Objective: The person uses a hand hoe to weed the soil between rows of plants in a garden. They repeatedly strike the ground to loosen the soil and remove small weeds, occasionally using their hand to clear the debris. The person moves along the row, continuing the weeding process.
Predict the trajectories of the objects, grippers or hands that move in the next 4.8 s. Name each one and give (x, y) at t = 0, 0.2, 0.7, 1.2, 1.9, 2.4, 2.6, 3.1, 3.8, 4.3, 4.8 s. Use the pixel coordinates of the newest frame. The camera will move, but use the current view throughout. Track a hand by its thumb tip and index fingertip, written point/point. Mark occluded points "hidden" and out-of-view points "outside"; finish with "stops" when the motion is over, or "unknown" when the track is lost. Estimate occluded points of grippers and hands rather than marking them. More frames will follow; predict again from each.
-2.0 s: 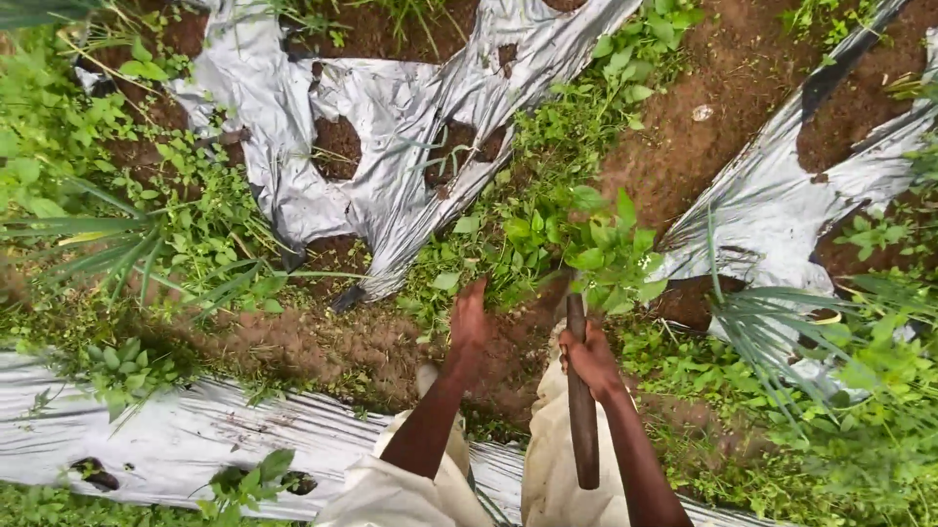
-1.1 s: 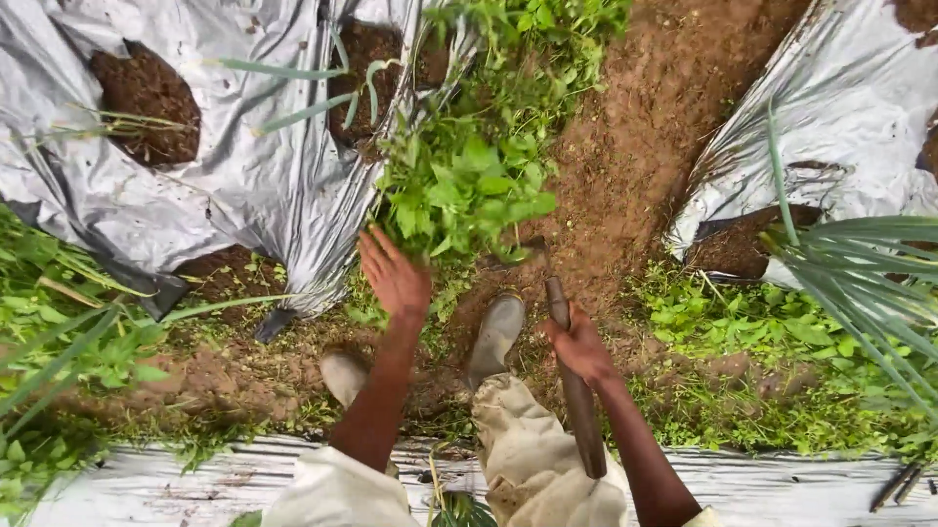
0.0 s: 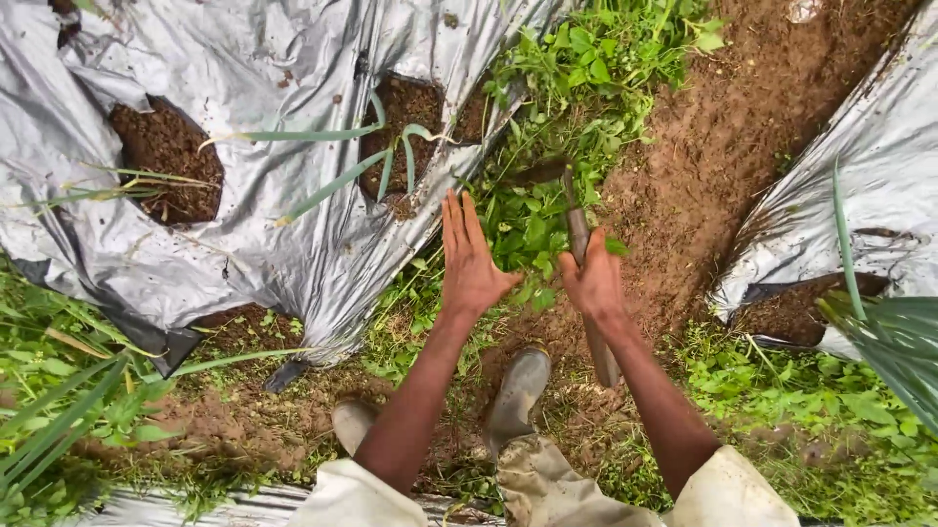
hand hoe with wooden handle: (583, 256) (626, 266) (670, 306) (614, 346) (666, 411) outside hidden hidden hidden hidden hidden
bunch of leafy green weeds: (535, 227) (562, 216) (531, 185) (535, 215) stops
left hand: (517, 274)/(463, 189) (536, 244)/(503, 148) (509, 206)/(496, 186) (481, 285)/(449, 252) (433, 459)/(424, 394) outside outside outside outside unknown
right hand: (570, 260)/(576, 248) (609, 271)/(612, 260) (651, 314)/(655, 305) (597, 342)/(594, 328) (659, 374)/(660, 366) outside unknown

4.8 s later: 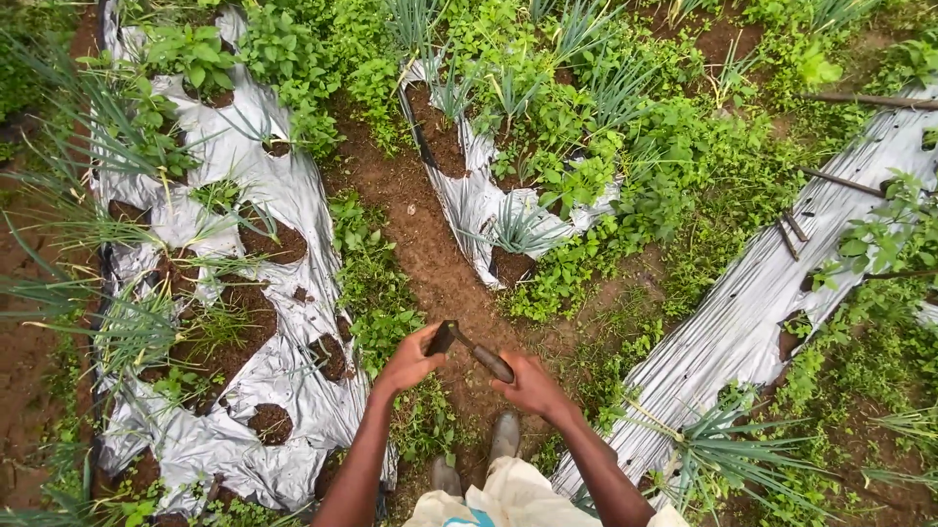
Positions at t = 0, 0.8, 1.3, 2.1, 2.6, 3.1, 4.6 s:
hand hoe with wooden handle: (492, 363) (510, 367) (554, 324) (495, 184) (480, 140) (463, 105) (405, 142)
left hand: (455, 359)/(449, 326) (446, 301)/(444, 306) (399, 413)/(384, 408) (360, 272)/(352, 266) (344, 233)/(347, 226) (364, 129)/(353, 145) (389, 137)/(392, 135)
right hand: (492, 391)/(505, 384) (485, 338)/(475, 351) (548, 300)/(536, 307) (491, 163)/(487, 169) (477, 121)/(474, 124) (460, 89)/(457, 95) (406, 131)/(404, 139)

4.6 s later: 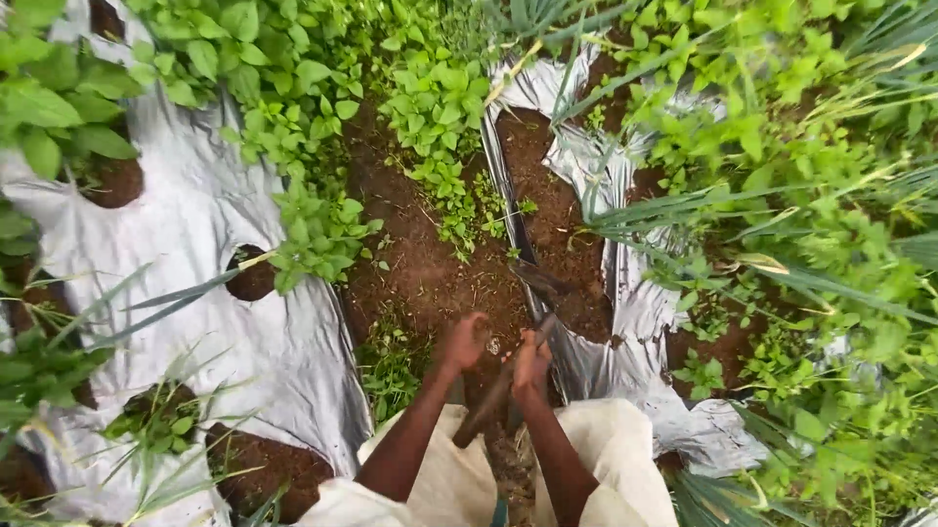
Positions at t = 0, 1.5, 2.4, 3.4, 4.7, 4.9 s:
hand hoe with wooden handle: (520, 359) (484, 282) (500, 283) (497, 283) (510, 288) (510, 288)
left hand: (486, 337)/(489, 321) (467, 245)/(471, 245) (467, 259)/(469, 260) (483, 241)/(485, 243) (464, 241)/(468, 236) (506, 256)/(499, 249)
right hand: (523, 331)/(516, 337) (477, 276)/(478, 280) (495, 275)/(496, 277) (492, 276)/(493, 277) (504, 280)/(505, 281) (507, 280)/(508, 281)

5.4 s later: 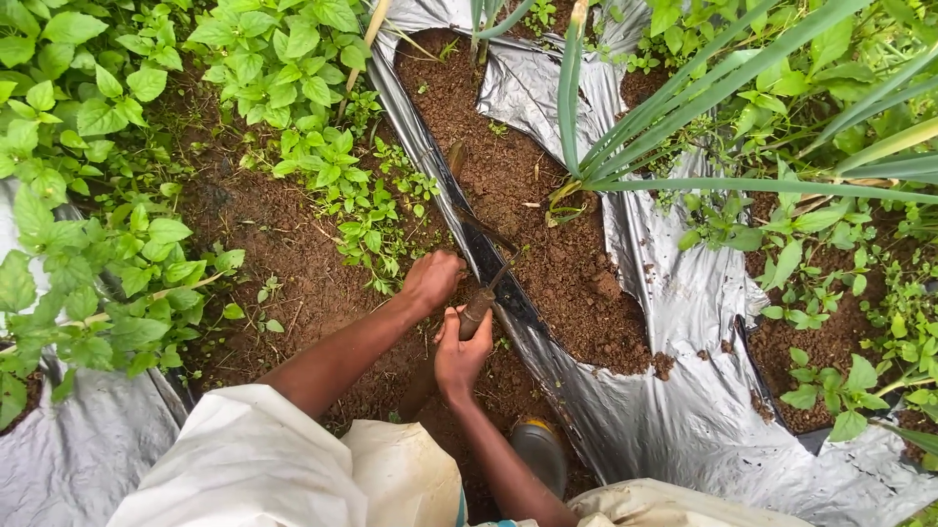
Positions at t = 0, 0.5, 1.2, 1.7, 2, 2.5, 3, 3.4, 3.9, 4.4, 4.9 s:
hand hoe with wooden handle: (469, 318) (454, 317) (438, 310) (427, 333) (429, 333) (434, 312) (444, 305) (446, 311) (428, 320) (419, 344) (425, 335)
left hand: (454, 285)/(453, 290) (413, 266)/(409, 265) (403, 274)/(417, 266) (386, 279)/(391, 280) (383, 288)/(385, 291) (371, 267)/(383, 252) (382, 274)/(398, 275) (382, 280)/(398, 270) (374, 289)/(385, 281) (367, 329)/(371, 333) (391, 298)/(384, 288)
right hand: (452, 311)/(454, 312) (437, 314)/(440, 315) (427, 306)/(430, 311) (412, 327)/(412, 334) (416, 330)/(416, 337) (420, 305)/(422, 310) (432, 302)/(433, 305) (434, 303)/(433, 304) (415, 315)/(413, 317) (410, 337)/(406, 340) (413, 330)/(413, 333)

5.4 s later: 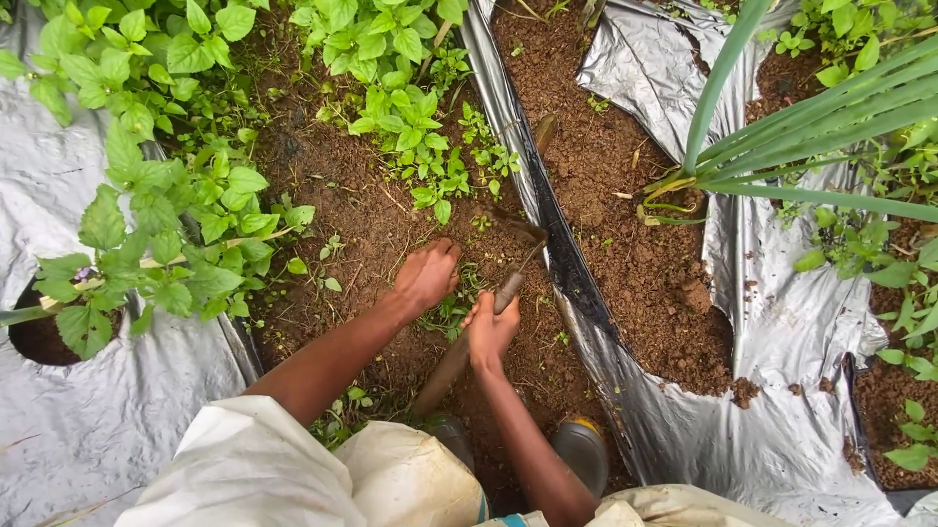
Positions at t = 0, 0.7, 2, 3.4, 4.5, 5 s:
hand hoe with wooden handle: (495, 305) (482, 319) (492, 367) (476, 373) (466, 342) (497, 249)
left hand: (452, 279)/(453, 261) (454, 300)/(463, 279) (409, 357)/(406, 343) (418, 365)/(420, 347) (400, 312)/(402, 296) (436, 205)/(445, 167)
right hand: (485, 297)/(485, 297) (469, 313)/(468, 314) (485, 360)/(483, 361) (466, 364)/(464, 364) (453, 333)/(452, 337) (483, 235)/(480, 241)

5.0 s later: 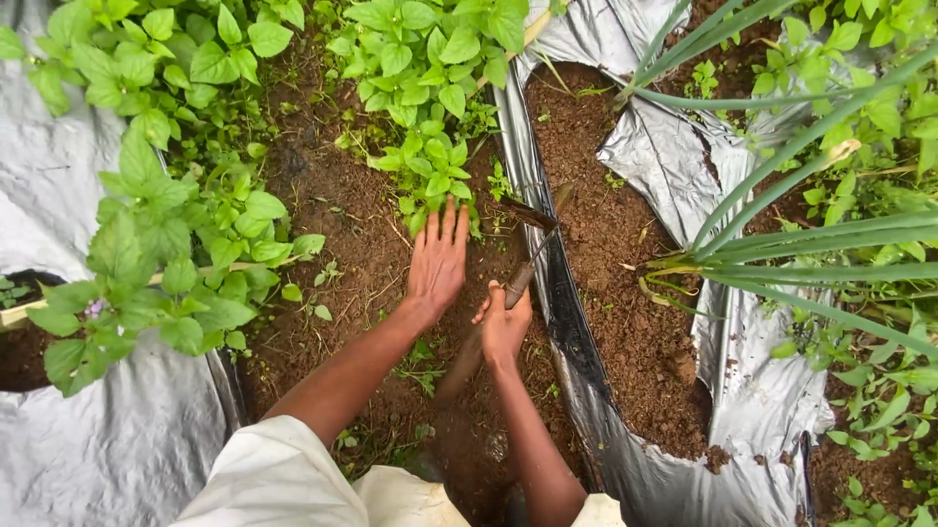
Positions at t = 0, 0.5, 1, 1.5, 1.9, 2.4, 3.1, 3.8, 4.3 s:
hand hoe with wooden handle: (507, 300) (476, 314) (502, 322) (485, 338) (513, 334) (540, 350) (511, 317) (521, 330) (537, 334)
left hand: (448, 247)/(462, 212) (451, 266)/(453, 274) (444, 276)/(449, 290) (446, 290)/(446, 303) (452, 370)/(441, 379) (510, 243)/(516, 230) (475, 257)/(482, 260) (483, 283)/(473, 280) (479, 278)/(477, 285)
right hand: (495, 285)/(491, 290) (465, 303)/(463, 309) (493, 308)/(490, 314) (474, 329)/(469, 334) (502, 325)/(499, 330) (523, 346)/(519, 350) (496, 316)/(500, 314) (503, 330)/(506, 334) (519, 334)/(519, 339)

